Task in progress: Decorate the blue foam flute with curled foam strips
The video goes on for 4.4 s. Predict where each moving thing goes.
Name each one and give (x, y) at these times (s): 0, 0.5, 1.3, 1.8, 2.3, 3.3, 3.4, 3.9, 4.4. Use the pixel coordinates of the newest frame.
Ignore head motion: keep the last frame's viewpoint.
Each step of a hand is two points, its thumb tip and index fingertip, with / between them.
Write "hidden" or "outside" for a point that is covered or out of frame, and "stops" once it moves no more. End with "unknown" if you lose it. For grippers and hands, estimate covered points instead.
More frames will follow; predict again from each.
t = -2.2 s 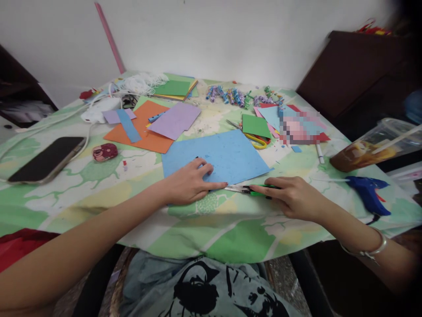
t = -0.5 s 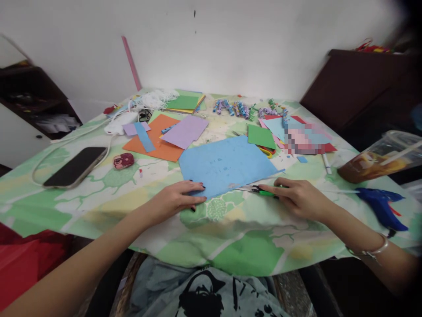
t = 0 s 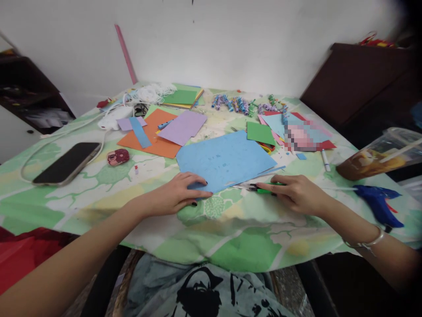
green utility knife: (261, 188) (262, 187) (253, 189) (251, 190) (253, 189) (255, 187) (253, 187) (243, 188) (250, 190)
left hand: (196, 199)/(213, 197) (205, 191)/(224, 190) (208, 191)/(226, 188) (208, 192)/(224, 190) (200, 195)/(215, 199) (195, 194)/(211, 199) stops
right hand: (279, 193)/(257, 185) (280, 192)/(258, 184) (269, 193)/(247, 185) (268, 195)/(244, 186) unknown

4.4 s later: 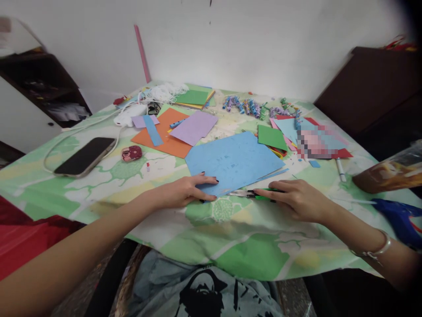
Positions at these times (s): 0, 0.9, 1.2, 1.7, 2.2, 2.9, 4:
green utility knife: (260, 195) (255, 194) (250, 194) (254, 194) (251, 197) (247, 197) (243, 200)
right hand: (277, 199)/(255, 190) (272, 199)/(249, 190) (268, 199)/(245, 191) (274, 199)/(248, 191) (269, 200)/(245, 193) (267, 200)/(242, 193) (261, 203)/(237, 195)

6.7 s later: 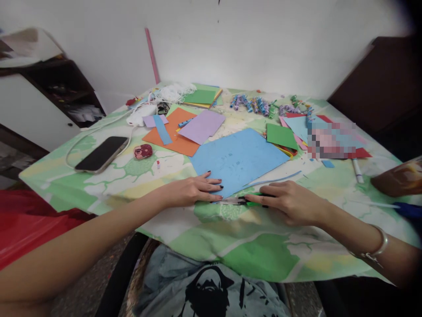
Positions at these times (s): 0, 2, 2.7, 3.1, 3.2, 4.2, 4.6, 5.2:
large blue foam sheet: (239, 160) (227, 172) stops
green utility knife: (251, 201) (266, 153) stops
thin blue foam strip: (266, 183) (269, 133) (234, 142) (205, 167) (209, 160) (237, 105) (227, 95) (218, 77)
white pen: hidden hidden (249, 133) (259, 130) (249, 139) (238, 154) (242, 155) (246, 157)
left hand: (208, 197)/(223, 202) (236, 147)/(235, 148) (238, 136)/(237, 124) (233, 136)/(237, 139) (228, 131)/(232, 133) (241, 143)/(237, 135) (239, 136)/(238, 135) (242, 138)/(241, 136)

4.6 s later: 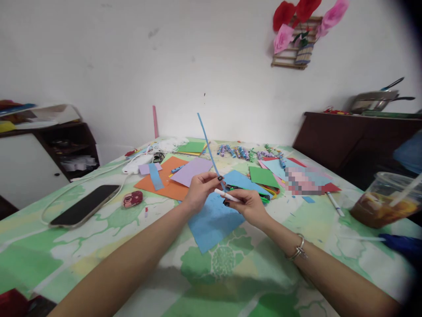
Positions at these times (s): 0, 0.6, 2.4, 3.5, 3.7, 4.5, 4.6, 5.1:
thin blue foam strip: (210, 151) (201, 142) (202, 156) (171, 146) (170, 147) (181, 147) stops
scissors with yellow and red handles: (270, 189) (270, 189) (270, 175) (244, 197) stops
left hand: (223, 179)/(222, 179) (226, 181)/(225, 179) (220, 177)/(217, 179) (212, 168)/(207, 169) (213, 169)/(208, 169) stops
right hand: (225, 203)/(222, 200) (229, 203)/(227, 202) (269, 183)/(269, 164) (237, 208)/(241, 194) stops

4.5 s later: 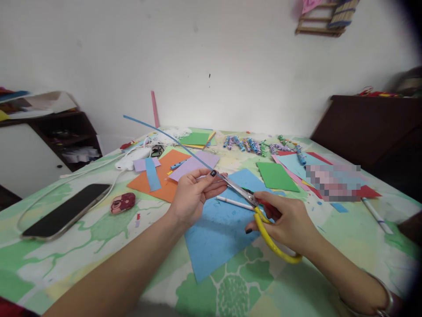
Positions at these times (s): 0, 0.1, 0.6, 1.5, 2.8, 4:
thin blue foam strip: (177, 141) (176, 141) (176, 141) (174, 142) (159, 140) (163, 141)

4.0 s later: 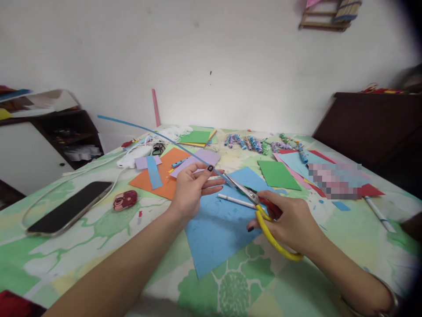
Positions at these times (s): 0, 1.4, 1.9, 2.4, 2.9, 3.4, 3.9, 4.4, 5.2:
thin blue foam strip: (165, 138) (163, 144) (165, 144) (185, 138) (209, 153) (214, 148) (222, 144) (220, 144) (253, 213)
white pen: (237, 201) (237, 201) (237, 201) (237, 201) (237, 201) (238, 204) (247, 209) (249, 211) (265, 196)
scissors with yellow and red handles: (259, 205) (256, 207) (256, 207) (277, 188) (289, 187) (297, 190) stops
left hand: (216, 169)/(211, 169) (220, 173)/(216, 173) (219, 174)/(215, 173) (221, 174)/(217, 175) (227, 181)/(221, 179) (230, 184)/(217, 181) (234, 191)/(237, 188) (239, 194)/(243, 193) (260, 223)/(259, 226)
right hand: (251, 218)/(256, 202) (249, 220)/(254, 206) (247, 220)/(255, 206) (271, 192)/(275, 184) (288, 183)/(281, 181) (252, 209)/(240, 207) (250, 208)/(238, 209) (243, 212)/(239, 210) (259, 200)/(252, 199)

